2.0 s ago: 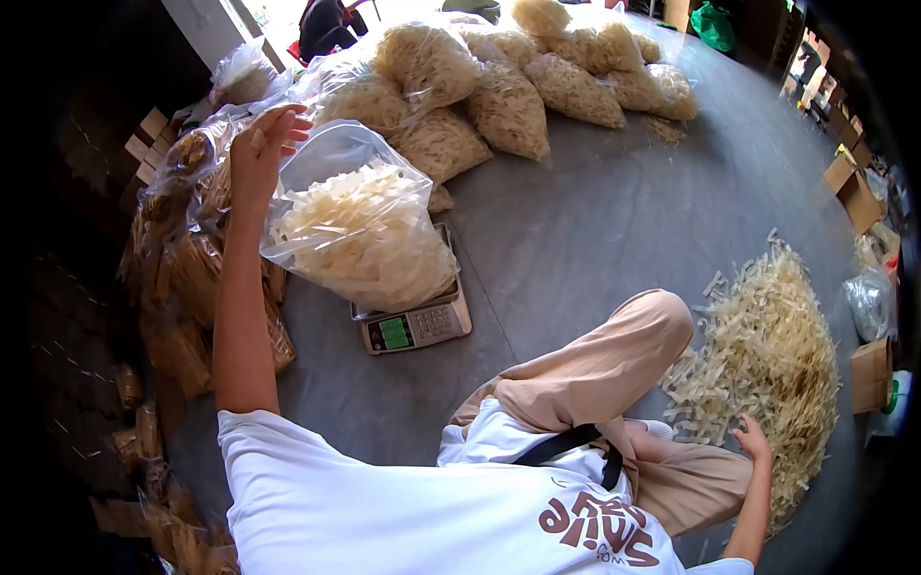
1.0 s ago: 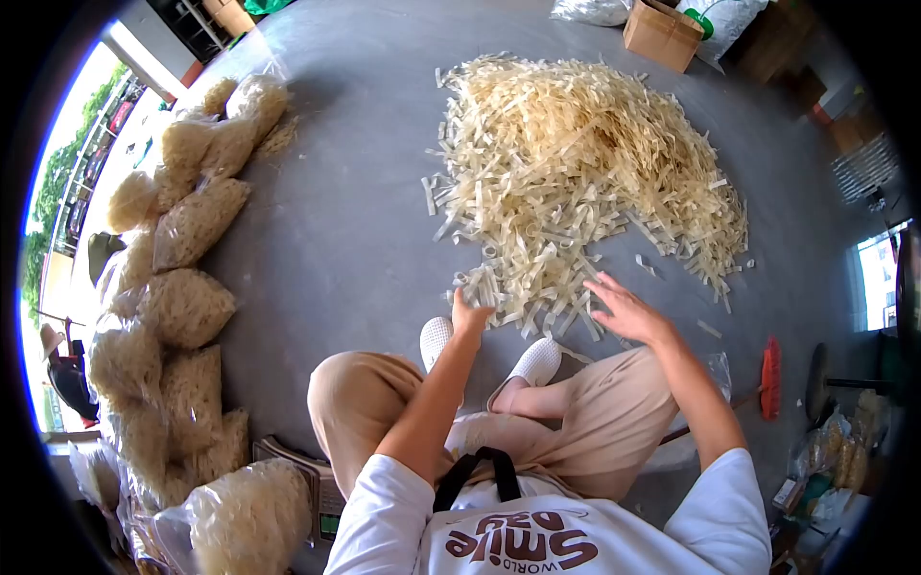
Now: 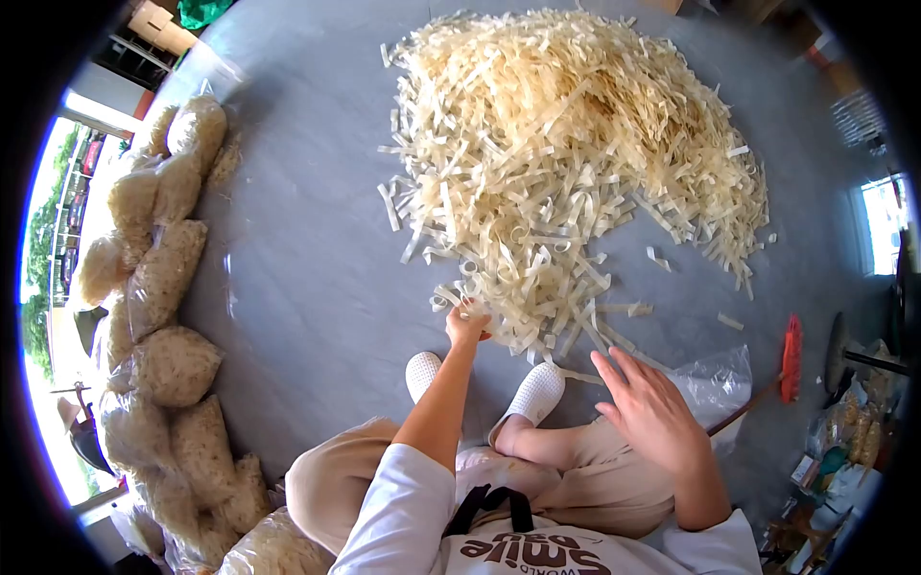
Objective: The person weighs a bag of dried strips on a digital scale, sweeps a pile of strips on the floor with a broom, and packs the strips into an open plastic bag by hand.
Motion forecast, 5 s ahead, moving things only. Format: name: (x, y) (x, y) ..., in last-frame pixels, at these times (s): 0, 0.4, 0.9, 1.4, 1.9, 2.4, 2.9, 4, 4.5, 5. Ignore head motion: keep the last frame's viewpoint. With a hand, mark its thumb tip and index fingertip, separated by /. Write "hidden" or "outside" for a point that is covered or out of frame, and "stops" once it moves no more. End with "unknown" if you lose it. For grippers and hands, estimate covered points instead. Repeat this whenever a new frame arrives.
handful of pale dried strips: (466, 305) (379, 282) outside outside outside outside outside outside hidden outside
left hand: (491, 317)/(472, 302) (424, 298)/(392, 254) unknown
right hand: (608, 405)/(606, 356) (578, 410)/(573, 365) (566, 388)/(547, 347) (559, 386)/(539, 349) (567, 368)/(544, 333) (568, 364)/(547, 329) (565, 378)/(546, 338) (568, 365)/(544, 331) (568, 376)/(546, 339) (557, 401)/(541, 356)

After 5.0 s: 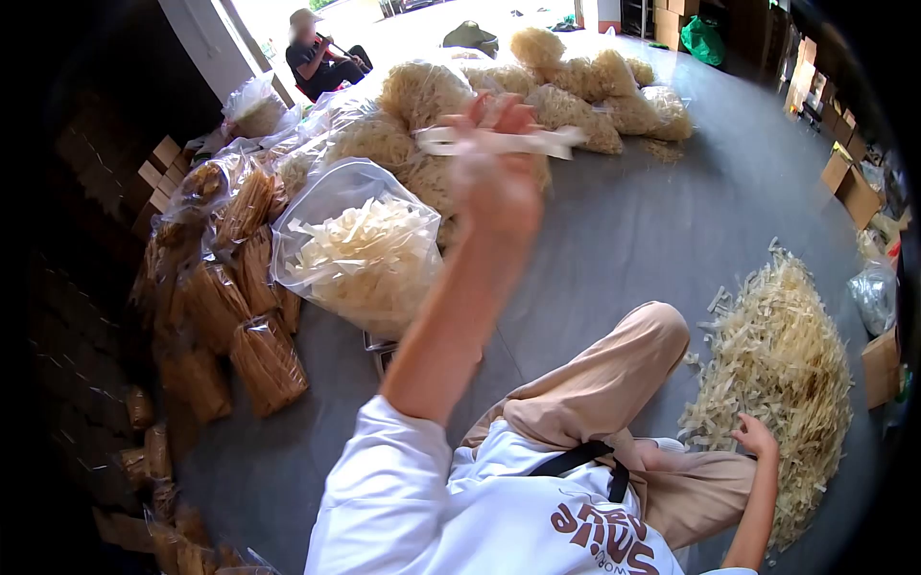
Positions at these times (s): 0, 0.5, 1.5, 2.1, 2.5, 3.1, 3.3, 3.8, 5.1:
clear zip bag of dried strips: (360, 256) (360, 256) (383, 254) (381, 260) (379, 259) (410, 248) (450, 240) (675, 210) (753, 381)
left hand: (451, 123)/(486, 101) (577, 270)/(581, 229) (375, 267)/(368, 259) (296, 250)/(262, 241) (293, 218)/(279, 213) (324, 179)/(327, 188) (364, 142)/(366, 149) (595, 89)/(596, 92) (693, 273)/(687, 278)
right hand: (732, 436)/(741, 415) (732, 440)/(741, 420) (732, 438)/(740, 416) (734, 438)/(743, 416) (735, 449)/(744, 429) (733, 440)/(743, 422) (734, 438)/(745, 420) (733, 429)/(740, 419) (736, 466)/(741, 458)

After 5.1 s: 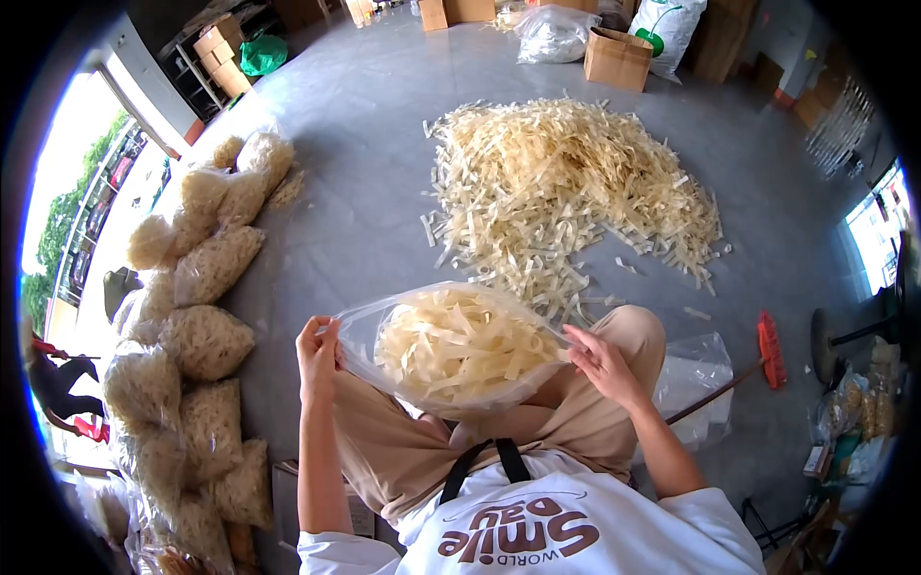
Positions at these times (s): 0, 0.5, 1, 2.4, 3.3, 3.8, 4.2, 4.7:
clear zip bag of dried strips: (453, 349) (453, 354) (396, 348) (450, 335) (434, 358) (439, 336) (433, 362) (435, 352)
left hand: (337, 319)/(339, 328) (335, 326)/(343, 327) (285, 369)/(300, 366) (353, 301)/(361, 307) (367, 362)/(363, 385) (339, 348)/(368, 390) (345, 376)/(368, 413) (408, 426)/(409, 440)
right hand: (569, 352)/(569, 330) (554, 336)/(558, 357) (507, 256)/(512, 273) (513, 324)/(507, 323) (522, 336)/(526, 326) (538, 283)/(528, 265) (526, 339)/(519, 316) (497, 454)/(483, 439)

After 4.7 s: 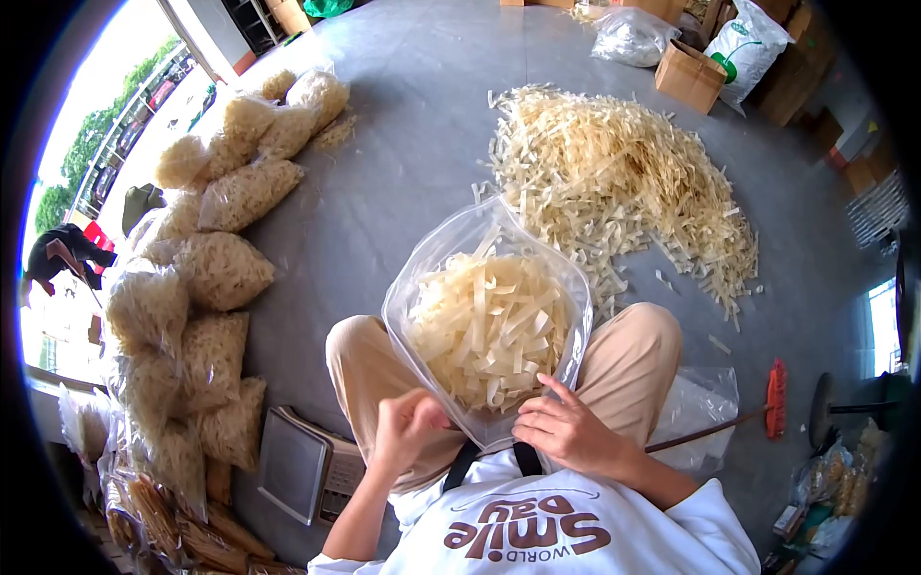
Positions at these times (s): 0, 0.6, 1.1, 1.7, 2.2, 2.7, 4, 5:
clear zip bag of dried strips: (486, 328) (489, 318) (487, 314) (478, 309) (475, 308) (477, 318) (479, 334) (487, 338)
left hand: (444, 401)/(439, 416) (483, 442)/(470, 454) (470, 452)/(468, 456) (467, 448)/(450, 460) (470, 410)/(455, 418) (486, 427)/(478, 434) (487, 396)/(480, 406) (489, 407)/(480, 416)
right hand: (528, 445)/(518, 427) (508, 427)/(498, 420) (480, 441)/(477, 431) (480, 393)/(473, 391) (476, 392)/(469, 388) (489, 386)/(484, 382) (490, 350)/(477, 348) (489, 237)/(483, 235)

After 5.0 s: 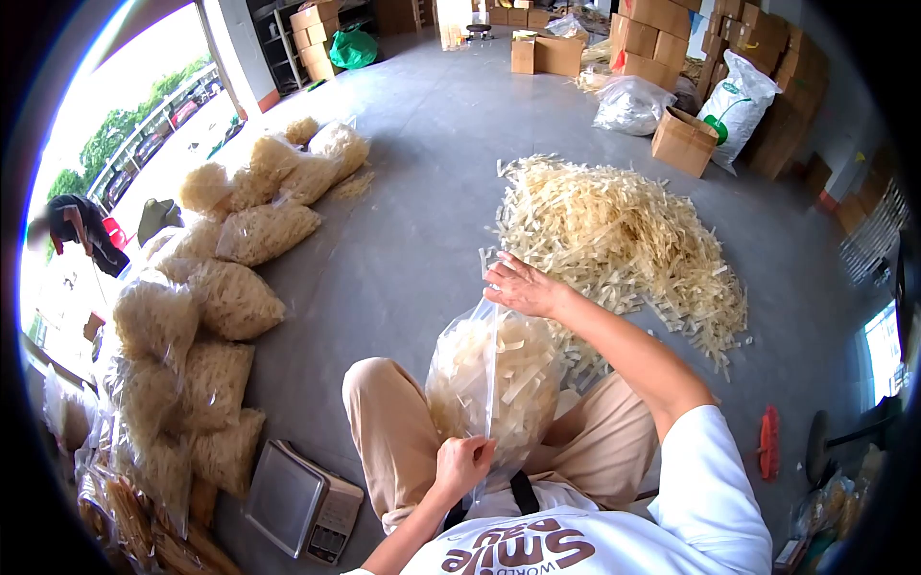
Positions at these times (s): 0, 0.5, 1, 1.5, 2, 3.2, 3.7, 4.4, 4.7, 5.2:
clear zip bag of dried strips: (494, 382) (494, 379) (500, 376) (495, 387) (493, 385) (496, 396) (285, 230) (296, 242) stops
left hand: (493, 444)/(485, 453) (492, 444)/(484, 452) (492, 443)/(482, 452) (493, 458)/(484, 465) (495, 451)/(488, 455) (421, 422)/(452, 412) (207, 310)/(233, 296) (345, 365)/(357, 362) (392, 329)/(401, 333) (461, 302)/(461, 304)
right hand: (499, 294)/(494, 292) (507, 262)/(496, 258) (511, 258)/(500, 253) (555, 226)/(542, 223) (498, 297)/(505, 302) (420, 315)/(421, 323) (220, 214)/(214, 153) (680, 384)/(682, 376) (680, 470)/(686, 465) (638, 493)/(650, 498)

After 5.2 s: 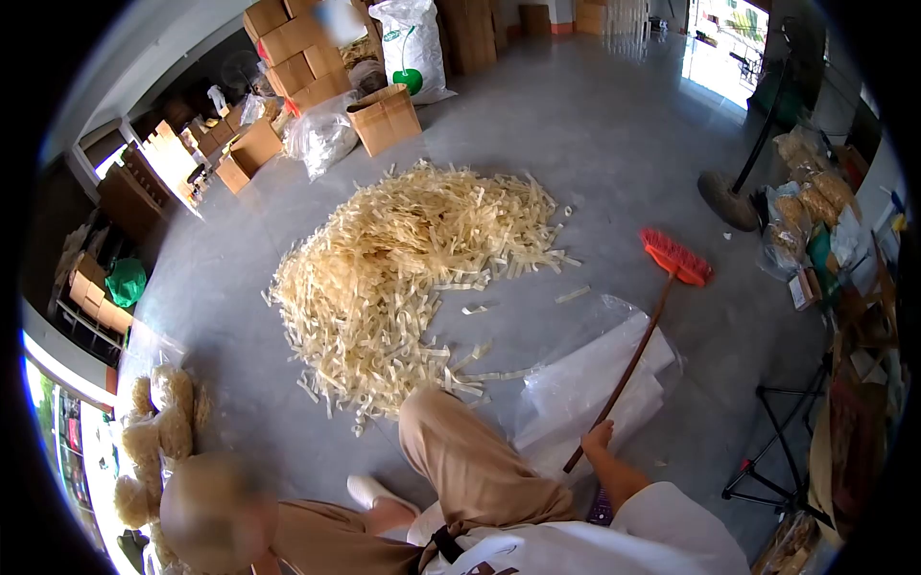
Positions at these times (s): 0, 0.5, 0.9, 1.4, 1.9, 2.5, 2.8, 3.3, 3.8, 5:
red broom with wooden handle: (645, 339) (627, 305) (503, 215) (456, 247) (433, 330) (467, 298) (547, 272) (447, 375) (456, 373) (232, 362)
left hand: (258, 486)/(264, 483) (296, 451)/(289, 449) (289, 458)/(283, 454) (282, 458)/(280, 457) (302, 447)/(298, 444) (294, 454)/(290, 450) (293, 455)/(291, 452) (298, 449)/(294, 444) (295, 454)/(293, 449) (289, 461)/(287, 458)
right hand: (590, 431)/(604, 424) (638, 378)/(636, 380) (573, 280)/(574, 287) (553, 348)/(561, 317) (589, 479)/(589, 441) (604, 398)/(607, 364) (602, 325)/(604, 307) (575, 500)/(578, 462) (606, 491)/(610, 456) (539, 409)/(527, 376)

